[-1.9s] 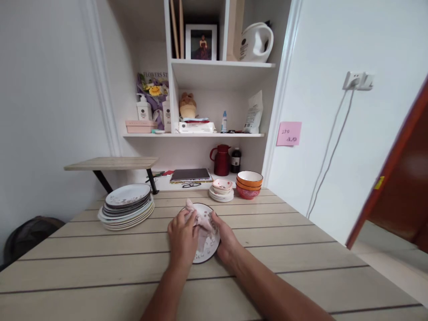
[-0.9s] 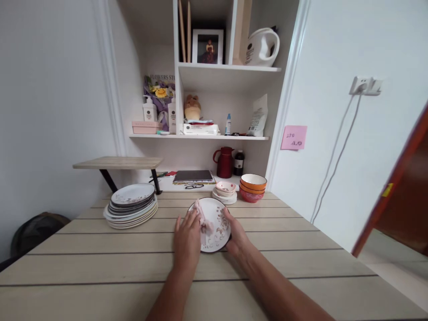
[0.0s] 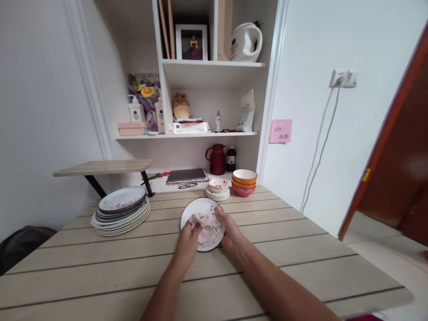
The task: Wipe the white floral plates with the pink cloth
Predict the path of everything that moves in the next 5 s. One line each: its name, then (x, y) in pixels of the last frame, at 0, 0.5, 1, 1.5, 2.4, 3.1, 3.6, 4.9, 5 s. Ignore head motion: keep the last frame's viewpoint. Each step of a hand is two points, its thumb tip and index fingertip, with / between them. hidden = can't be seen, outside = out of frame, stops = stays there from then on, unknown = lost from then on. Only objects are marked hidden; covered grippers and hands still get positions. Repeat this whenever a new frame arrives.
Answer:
white floral plate with dark rim: (203, 225) (202, 227) (205, 221) (204, 222) (187, 241) (199, 221) stops
pink cloth: (204, 228) (201, 224) (208, 223) (204, 226) (193, 215) (211, 223) (210, 229) stops
left hand: (199, 225)/(203, 219) (192, 224)/(195, 214) (206, 235)/(209, 220) (205, 237)/(207, 224) (193, 223)/(194, 214) (213, 238)/(217, 239) (205, 230)/(206, 216) (206, 236)/(214, 228) (214, 239)/(214, 228)
right hand: (214, 207)/(206, 211) (213, 208)/(205, 211) (217, 208)/(211, 208) (214, 210)/(212, 208) (203, 213)/(191, 217) (218, 205)/(204, 212) (215, 207)/(200, 214) (216, 206)/(202, 212) (216, 206)/(203, 212)

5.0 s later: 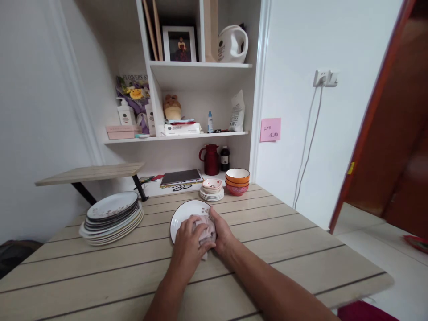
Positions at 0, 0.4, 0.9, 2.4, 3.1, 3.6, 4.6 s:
pink cloth: (206, 232) (205, 229) (189, 219) (199, 221) (191, 219) (200, 227) (213, 226)
left hand: (209, 241)/(209, 229) (198, 239)/(208, 230) (182, 231)/(188, 219) (193, 233)/(201, 223) (185, 235)/(191, 221) (192, 235)/(203, 221) (200, 242)/(208, 220)

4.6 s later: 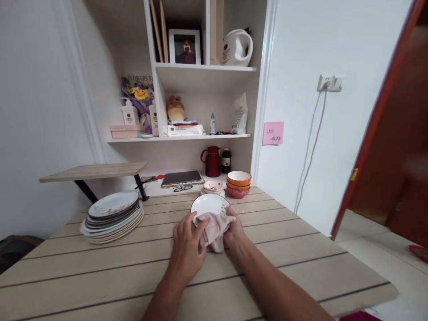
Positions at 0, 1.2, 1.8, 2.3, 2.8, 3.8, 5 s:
white floral plate with dark rim: hidden (200, 227) (206, 221) (200, 225) stops
pink cloth: (214, 228) (192, 215) (198, 222) (196, 226) (194, 229) (194, 231) (209, 234)
left hand: (200, 244)/(208, 222) (182, 228)/(189, 221) (186, 225)/(181, 214) (191, 238)/(193, 223) (185, 224)/(183, 213) (190, 234)/(189, 226) (207, 246)/(214, 234)

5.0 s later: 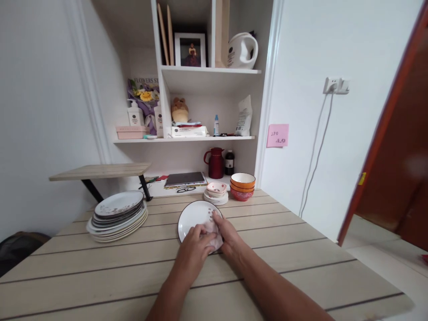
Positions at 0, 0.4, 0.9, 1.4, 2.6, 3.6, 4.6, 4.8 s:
white floral plate with dark rim: (200, 227) (197, 230) (194, 236) (200, 227) (194, 232) (200, 226) (201, 227) (198, 233)
pink cloth: (212, 235) (211, 237) (193, 219) (208, 232) (205, 225) (201, 224) (207, 230) (203, 237)
left hand: (210, 248)/(217, 236) (208, 248)/(216, 234) (194, 229)/(194, 219) (207, 243)/(212, 237) (204, 237)/(207, 227) (204, 235)/(206, 224) unknown
right hand: (212, 211)/(210, 214) (213, 209)/(202, 217) (209, 212)/(199, 216) (217, 209)/(205, 214) (212, 210)/(202, 214) (218, 210)/(203, 212) (216, 211)/(205, 216) (211, 214)/(202, 220)

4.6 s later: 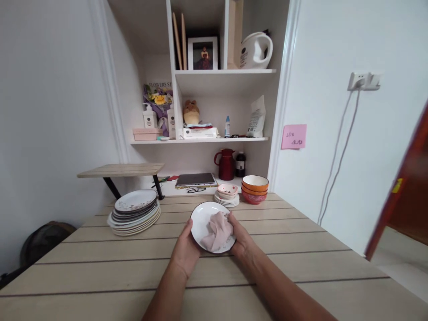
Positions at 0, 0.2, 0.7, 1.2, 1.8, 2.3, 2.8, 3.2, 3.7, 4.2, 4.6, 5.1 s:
white floral plate with dark rim: (213, 227) (209, 234) (206, 231) (210, 233) (214, 237) (211, 235) (214, 239) (213, 236) (217, 239) (214, 237) stops
pink cloth: (218, 231) (214, 238) (213, 235) (208, 246) (215, 224) (212, 232) (207, 223) (224, 229) (203, 227) (226, 237) (210, 232) (222, 218)
right hand: (228, 213)/(216, 217) (223, 215)/(213, 221) (221, 227)/(215, 213) (212, 254)/(198, 237) (213, 222)/(208, 216) (214, 246)/(209, 221) (213, 231)/(203, 218) (233, 234)/(222, 230) (208, 235)/(201, 234) (231, 247)/(224, 241) (210, 242)/(208, 238) (226, 227)/(219, 220)

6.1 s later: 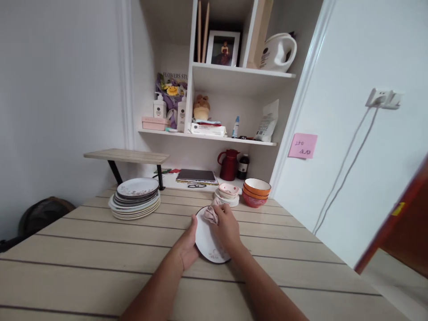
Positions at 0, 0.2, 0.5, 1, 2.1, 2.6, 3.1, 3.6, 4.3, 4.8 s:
pink cloth: (212, 212) (202, 224) (210, 245) (222, 231) (214, 217) (222, 245) (211, 219) (208, 233) (216, 232) (209, 218)
right hand: (214, 222)/(210, 212) (205, 232)/(199, 229) (216, 255)/(206, 254) (224, 239)/(223, 235) (218, 217)/(210, 212) (226, 253)/(218, 236) (218, 226)/(207, 214) (215, 240)/(206, 230) (221, 238)/(216, 227) (217, 229)/(203, 216)

